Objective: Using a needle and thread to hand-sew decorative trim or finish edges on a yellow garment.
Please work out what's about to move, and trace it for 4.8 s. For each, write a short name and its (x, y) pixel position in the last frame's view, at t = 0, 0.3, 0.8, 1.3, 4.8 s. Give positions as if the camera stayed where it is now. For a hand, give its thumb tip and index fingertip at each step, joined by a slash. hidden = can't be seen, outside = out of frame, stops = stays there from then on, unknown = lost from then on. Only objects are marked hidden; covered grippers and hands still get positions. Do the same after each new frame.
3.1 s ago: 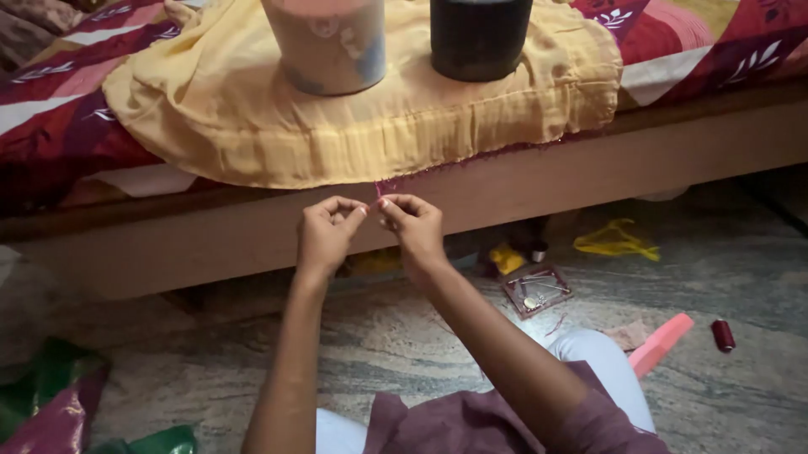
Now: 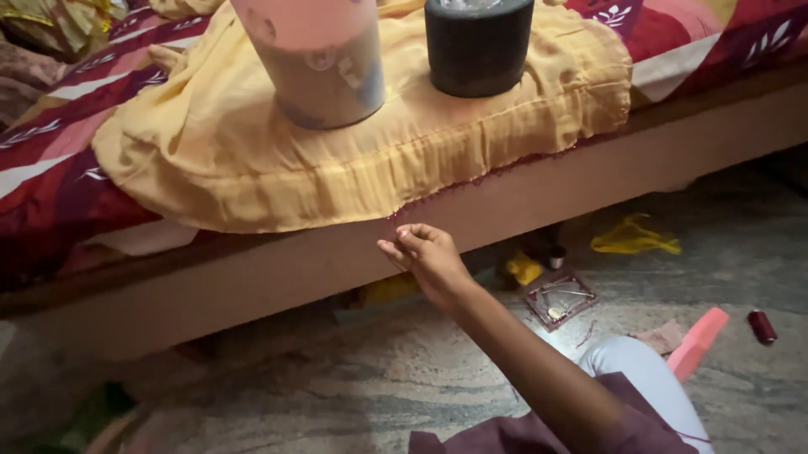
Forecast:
maroon thread with needle: (395, 230) (391, 232) (394, 232) (388, 233) (376, 225)
left hand: (204, 387)/(195, 367) (384, 249)/(371, 236) (390, 231)/(389, 232) (380, 229)/(381, 230) unknown
right hand: (402, 232)/(399, 236) (401, 224)/(396, 228) (401, 222)/(397, 228) (395, 217)/(391, 223) (386, 220)/(382, 226)

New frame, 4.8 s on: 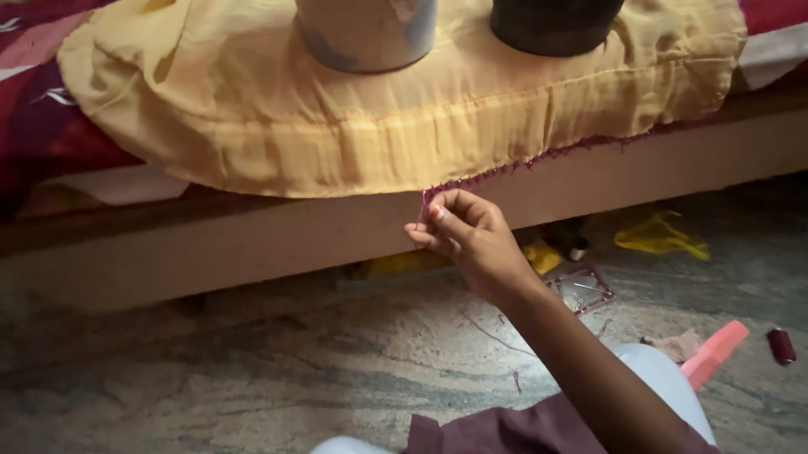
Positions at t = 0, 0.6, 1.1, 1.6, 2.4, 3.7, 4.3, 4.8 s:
maroon thread with needle: (423, 212) (412, 224) (408, 226) (406, 211) (417, 204) (401, 215) (394, 210) (414, 203)
right hand: (436, 206)/(429, 214) (429, 213)/(422, 220) (416, 206)/(411, 211) (416, 198)/(410, 200) (431, 215)/(435, 211) (421, 219)/(418, 217) (417, 216)/(416, 214) (426, 235)/(415, 220)

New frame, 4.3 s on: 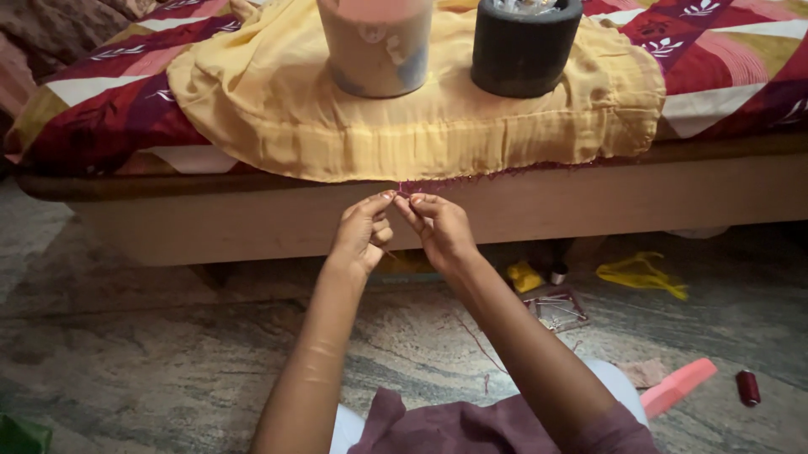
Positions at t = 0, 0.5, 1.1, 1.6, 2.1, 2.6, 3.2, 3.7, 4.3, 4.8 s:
maroon thread with needle: (399, 194) (407, 181) (422, 189) (417, 191) (412, 195) (409, 202) (401, 204) (406, 203) (403, 197) (546, 382)
left hand: (387, 195)/(388, 196) (395, 156)/(404, 184) (416, 188)/(417, 182) (407, 188)/(407, 188) (407, 193)/(409, 194) (387, 203)/(383, 206) (390, 204)/(388, 208) (397, 204)/(397, 206) (401, 204)/(391, 198) (404, 177)/(405, 178)
right hand: (417, 201)/(416, 199) (410, 202)/(402, 189) (426, 180)/(423, 187) (428, 197)/(426, 189) (417, 196)/(420, 190) (427, 202)/(425, 206) (425, 193)/(416, 196) (423, 192)/(417, 192) (463, 337)/(462, 339) outside

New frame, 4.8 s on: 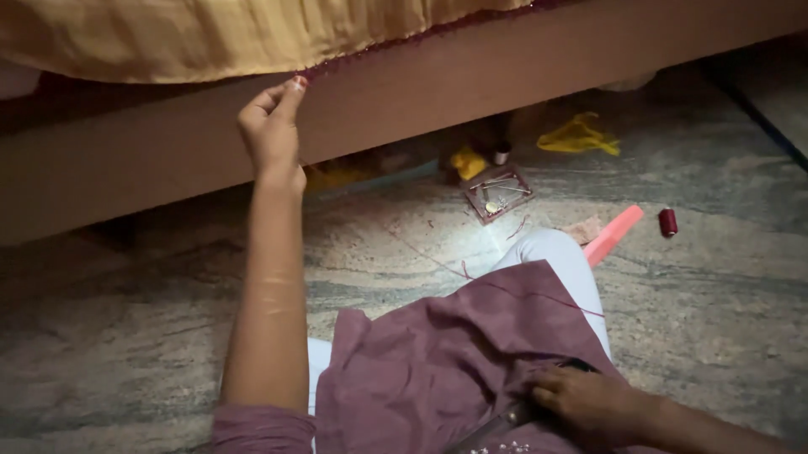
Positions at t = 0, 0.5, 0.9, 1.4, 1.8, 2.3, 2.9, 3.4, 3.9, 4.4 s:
black-handled metal scissors: (508, 420) (512, 417) (524, 414) (452, 210) (418, 156) (423, 154) (418, 153) (420, 152) (412, 155) (413, 155)
maroon thread with needle: (486, 281) (463, 283) (469, 285) (429, 263) (428, 266) (454, 274) (449, 279) (464, 271) (472, 271) (476, 271)
left hand: (298, 85)/(301, 86) (288, 81)/(288, 101) (296, 95)/(297, 99) (308, 108)/(313, 106) (307, 119)/(313, 118) (312, 130)/(317, 129) (308, 129)/(313, 127) (307, 130)/(312, 127) (309, 134)/(312, 130) (311, 135)/(314, 133)
right hand: (563, 426)/(532, 395) (577, 421)/(548, 392) (598, 429)/(587, 394) (488, 269)/(510, 256) (449, 219)/(476, 197) (448, 210)/(472, 189) (444, 209)/(467, 189) (445, 210)/(470, 192) (439, 206)/(466, 185) (444, 205)/(466, 185)

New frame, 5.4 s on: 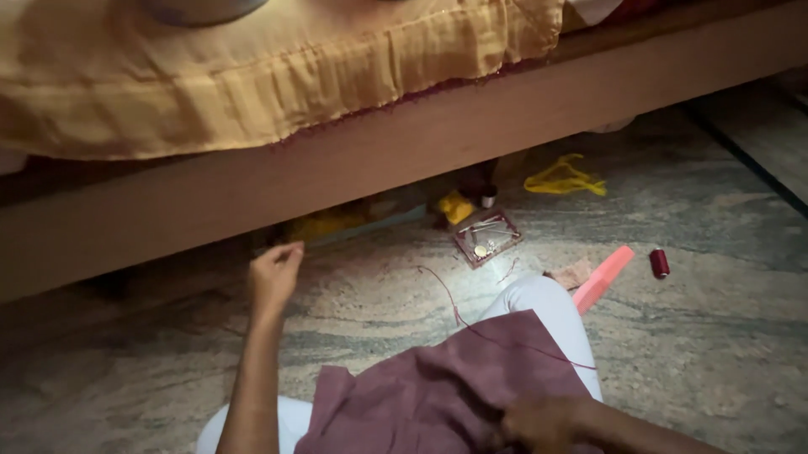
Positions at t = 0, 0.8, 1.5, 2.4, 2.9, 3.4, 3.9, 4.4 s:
maroon thread with needle: (457, 315) (423, 289) (439, 298) (415, 329) (411, 323) (403, 308) (402, 309) (397, 302)
left hand: (297, 249)/(296, 244) (473, 315)/(476, 301) (395, 301)/(398, 302) (385, 366)/(381, 349) (389, 360)/(386, 350) (391, 319)/(396, 316) (397, 282)/(401, 280) (385, 262)/(382, 241)
right hand: outside/(505, 453) (520, 352)/(518, 345) (530, 303)/(521, 304) (468, 246)/(468, 242) (463, 243)/(468, 244) (425, 277)/(427, 275) (408, 283)/(405, 273) (416, 260)/(410, 254)

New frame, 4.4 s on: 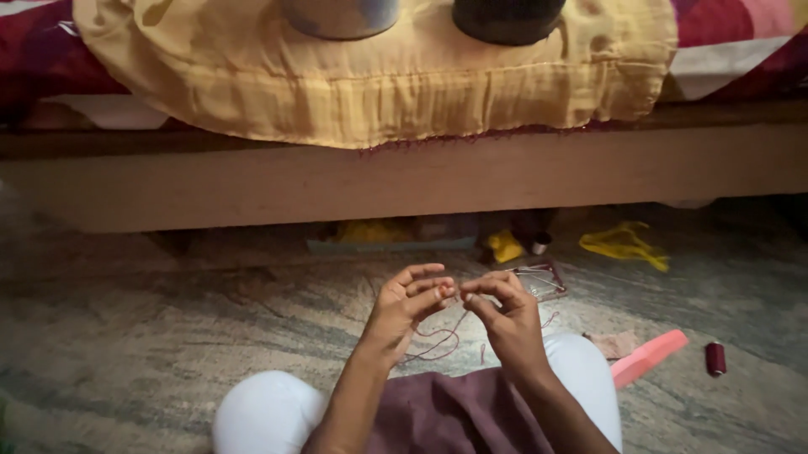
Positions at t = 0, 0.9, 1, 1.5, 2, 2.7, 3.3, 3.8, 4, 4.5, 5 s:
maroon thread with needle: (442, 330) (451, 337) (453, 336) (450, 333) (406, 309) (376, 197) (374, 193) (374, 182) (373, 177) (376, 175) (377, 152)
left hand: (440, 289)/(439, 267) (445, 295)/(445, 265) (447, 295)/(445, 264) (428, 273)/(427, 246) (367, 199)/(367, 194) (371, 157)/(371, 166) (369, 153)/(363, 168) (368, 153)/(368, 158) (369, 155)/(372, 153) (367, 148)/(371, 147) (366, 146)/(368, 150)
right hand: (470, 296)/(465, 288) (459, 301)/(456, 293) (456, 298)/(455, 293) (440, 283)/(434, 273) (456, 200)/(449, 197) (386, 178)/(389, 174) (384, 175)/(387, 170) (383, 173)/(395, 169) (374, 150)/(383, 143) (375, 143)/(379, 140) (388, 130)/(388, 130)

